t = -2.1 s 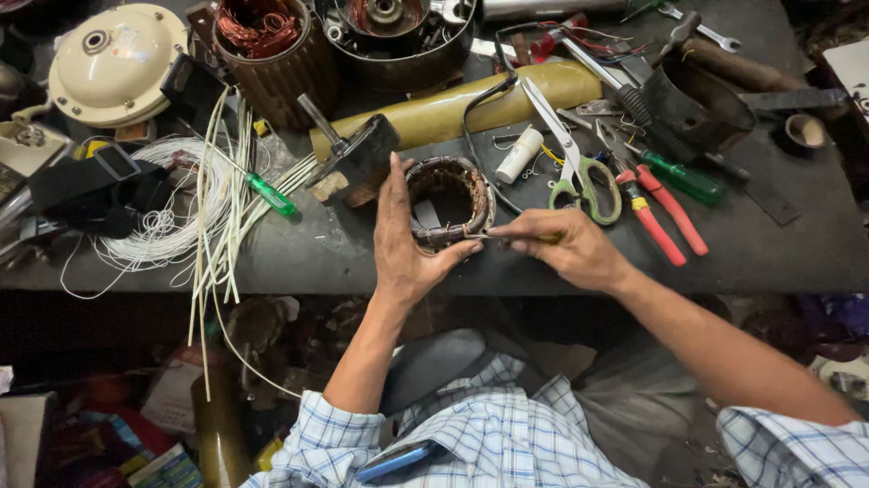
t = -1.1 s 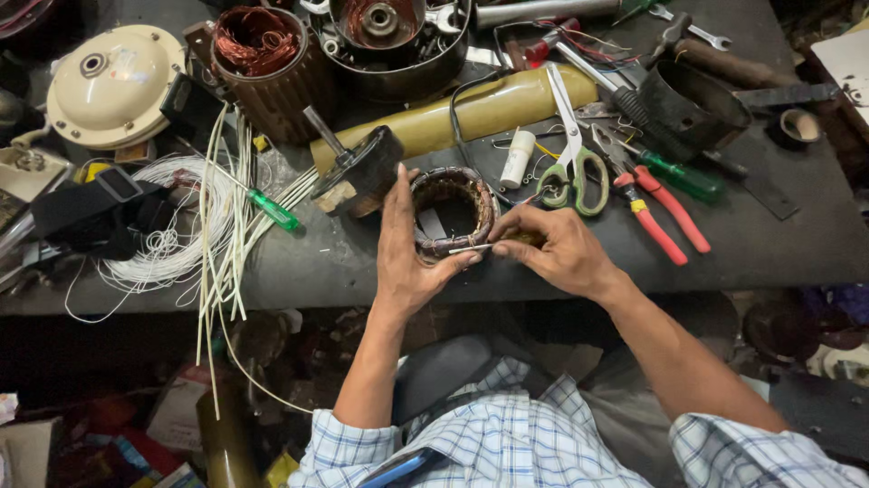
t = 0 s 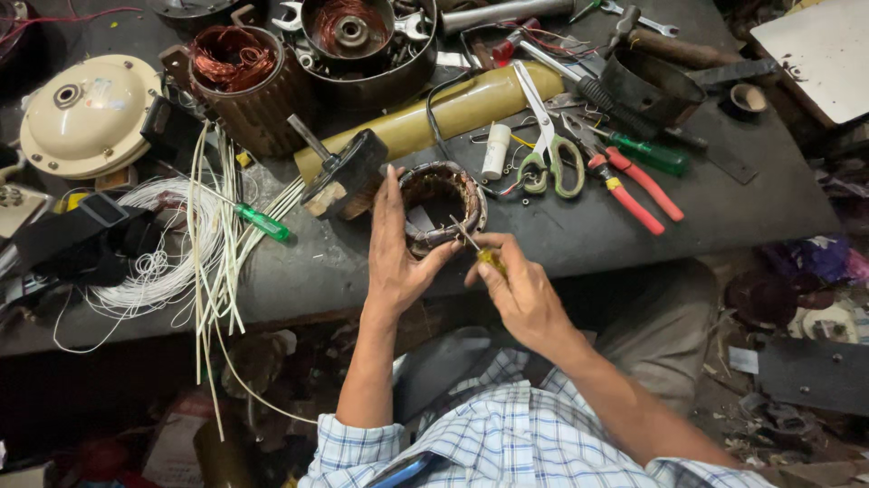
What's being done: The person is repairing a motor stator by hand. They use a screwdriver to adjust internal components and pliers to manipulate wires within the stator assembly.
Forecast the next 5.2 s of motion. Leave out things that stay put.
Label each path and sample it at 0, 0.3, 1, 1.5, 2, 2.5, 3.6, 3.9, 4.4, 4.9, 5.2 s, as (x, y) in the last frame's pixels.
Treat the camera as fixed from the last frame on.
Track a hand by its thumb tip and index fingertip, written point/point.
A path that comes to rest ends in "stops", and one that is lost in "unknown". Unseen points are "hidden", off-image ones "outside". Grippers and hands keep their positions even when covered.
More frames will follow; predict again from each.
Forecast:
yellow-handled screwdriver: (482, 253) (482, 263) (440, 258) (359, 255) (527, 189) (535, 200) (499, 208) (494, 214) (504, 198) stops
left hand: (459, 245)/(387, 167) (455, 242)/(384, 164) (449, 243)/(377, 161) (437, 232)/(369, 165) (465, 233)/(425, 176) (470, 222)/(460, 158) (460, 214)/(463, 161) (467, 218)/(462, 160) (469, 219)/(459, 163) (479, 238)/(479, 170) (480, 238)/(480, 170)
right hand: (482, 263)/(476, 239) (477, 294)/(473, 259) (433, 294)/(434, 263) (386, 286)/(355, 275) (519, 218)/(522, 193) (514, 246)/(524, 213) (478, 241)/(494, 228) (471, 242)/(485, 234) (485, 231)/(501, 216) (493, 223)/(504, 213) (493, 223)/(503, 213)

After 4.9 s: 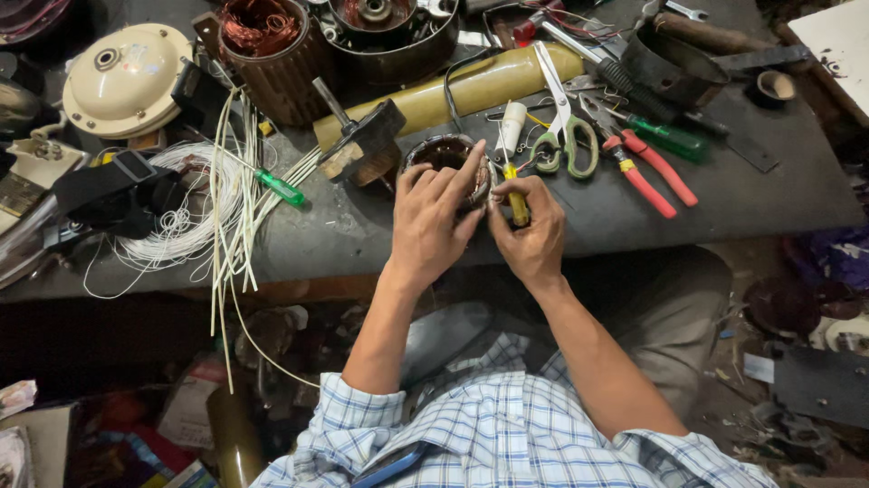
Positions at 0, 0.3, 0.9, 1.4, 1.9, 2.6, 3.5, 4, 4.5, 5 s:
yellow-handled screwdriver: (511, 175) (511, 176) (509, 175) (501, 177) (504, 146) (516, 167) (446, 175) (456, 180) (487, 222) (478, 229)
left hand: (477, 214)/(478, 142) (478, 213)/(479, 141) (476, 210)/(474, 147) (467, 206)/(463, 134) (466, 209)/(451, 133) (439, 218)/(386, 150) (441, 225)/(381, 156) (442, 225)/(384, 154) (452, 226)/(383, 149) (451, 222)/(378, 150)
right hand: (492, 201)/(504, 191) (493, 202)/(503, 191) (492, 200)/(502, 189) (485, 212)/(491, 200) (485, 182)/(501, 173) (510, 178)/(502, 153) (463, 217)/(448, 189) (461, 214)/(451, 195) (500, 239)/(491, 216) (500, 248)/(477, 229)

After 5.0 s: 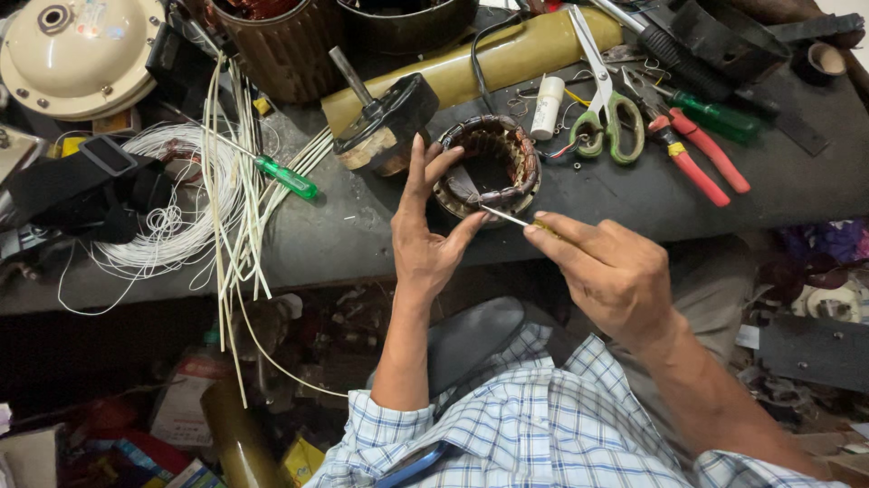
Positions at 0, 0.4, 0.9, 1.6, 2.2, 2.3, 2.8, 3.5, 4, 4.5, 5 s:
yellow-handled screwdriver: (532, 226) (531, 214) (552, 210) (535, 231) (539, 226) (538, 223) (526, 212) (560, 219) (541, 231) (527, 205) (507, 205)
left hand: (493, 215)/(417, 134) (493, 214)/(416, 132) (498, 221)/(428, 133) (492, 218)/(429, 133) (494, 214)/(428, 133) (493, 215)/(427, 134) (487, 217)/(429, 134) (482, 217)/(442, 141) (480, 215)/(449, 147) (481, 215)/(442, 148) (484, 223)/(436, 150)
right hand: (555, 246)/(534, 227) (556, 233)/(536, 210) (571, 222)/(553, 202) (564, 253)/(537, 229) (552, 242)/(542, 219) (553, 241)/(541, 217) (540, 225)/(526, 201) (573, 234)/(562, 213) (551, 244)/(546, 226) (503, 233)/(505, 219) (480, 245)/(483, 229)

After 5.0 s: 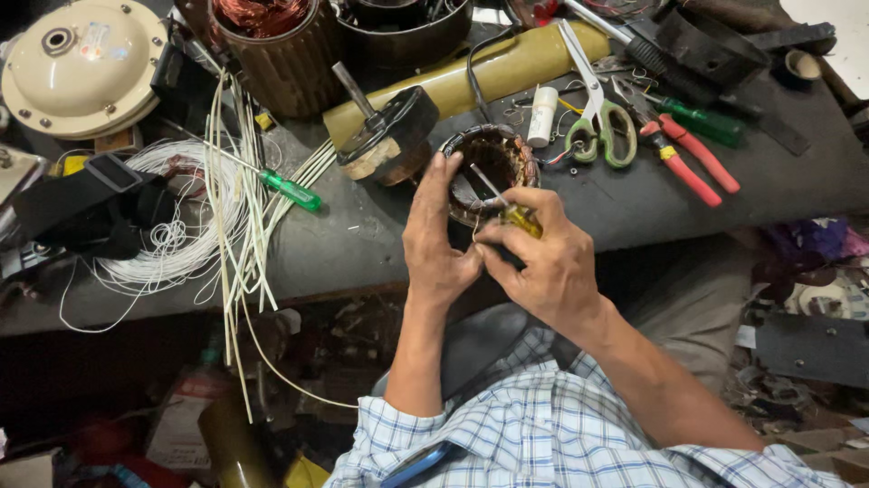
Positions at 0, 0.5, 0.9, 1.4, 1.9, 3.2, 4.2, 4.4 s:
ring-shaped motor stator with copper windings: (487, 172) (487, 170) (487, 170) (488, 168) (493, 170) (503, 165) stops
yellow-handled screwdriver: (508, 207) (536, 231) (526, 225) (524, 220) (521, 235) (582, 239) (548, 238) (541, 242)
small curled piece of binding string: (475, 228) (474, 224) (481, 222) (496, 224) (493, 225) hidden hidden hidden
left hand: (486, 225)/(437, 155) (473, 220)/(450, 169) (477, 235)/(440, 165) (473, 242)/(422, 150) (498, 233)/(456, 121) (517, 213)/(484, 140) (503, 213)/(480, 141) (512, 213)/(481, 142)
right hand: (482, 248)/(485, 231) (544, 246)/(535, 219) (533, 244)/(520, 221) (526, 232)/(517, 216) (511, 240)/(510, 220) (579, 240)/(572, 213) (525, 229)/(528, 215) (521, 230)/(525, 216)

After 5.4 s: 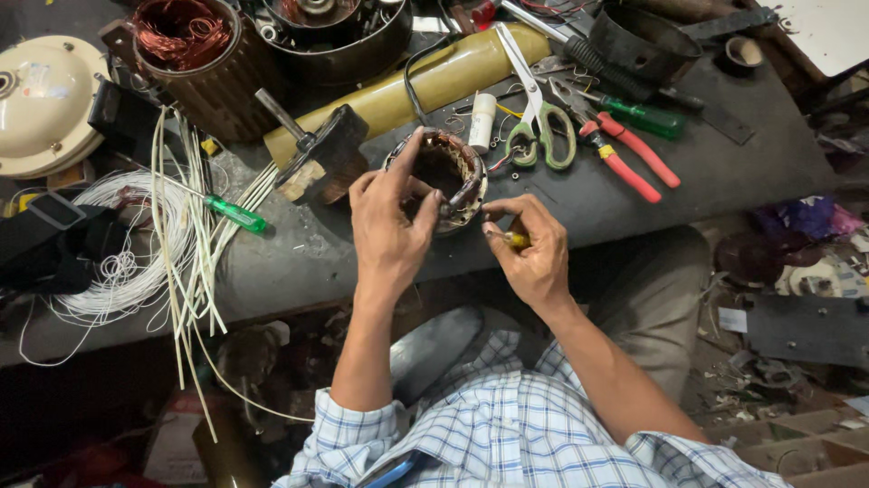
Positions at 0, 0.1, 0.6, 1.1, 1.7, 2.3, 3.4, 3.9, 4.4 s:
yellow-handled screwdriver: (515, 240) (510, 240) (488, 268) (577, 218) (544, 172) (524, 167) hidden hidden (518, 169)
small curled piece of binding string: hidden hidden hidden (545, 206) (540, 226) stops
left hand: (437, 197)/(417, 133) (436, 199)/(420, 128) (440, 199)/(443, 135) (458, 221)/(432, 144) (457, 229)/(414, 146) (453, 221)/(402, 150) (441, 235)/(402, 150) (445, 234)/(404, 151) (466, 223)/(414, 159)
right hand: (487, 227)/(488, 209) (479, 229)/(487, 205) (458, 248)/(462, 247) (548, 209)/(560, 168) (533, 176)/(546, 131) (539, 184)/(519, 160) (463, 218)/(452, 194) (465, 210)/(455, 182) (534, 185)/(524, 157)

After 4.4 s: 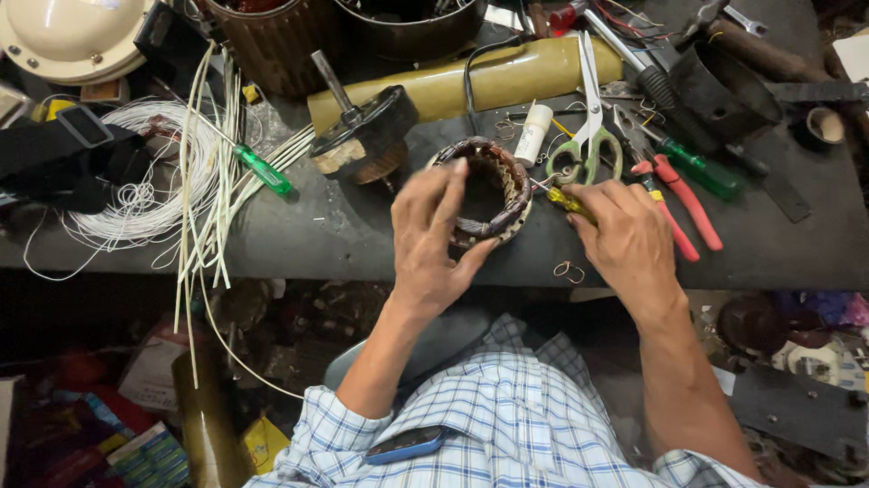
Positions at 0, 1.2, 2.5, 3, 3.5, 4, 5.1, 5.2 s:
ring-shaped motor stator with copper windings: (479, 192) (498, 165) (494, 165) (497, 191) (491, 198) (497, 185) (511, 195) (511, 194)
yellow-handled screwdriver: (559, 198) (547, 208) (531, 192) (547, 236) (537, 249) (549, 241) (644, 193) (640, 215)
left hand: (492, 242)/(459, 168) (527, 208)/(456, 84) (524, 208)/(445, 85) (508, 258)/(447, 127) (489, 266)/(476, 123) (520, 242)/(452, 106) (529, 250)/(491, 133) (521, 240)/(508, 154)
right hand: (571, 218)/(569, 188) (553, 227)/(547, 197) (533, 207)/(527, 179) (526, 241)/(544, 226) (516, 254)/(538, 238) (534, 239)/(546, 227) (600, 185)/(630, 176) (605, 204)/(627, 191)

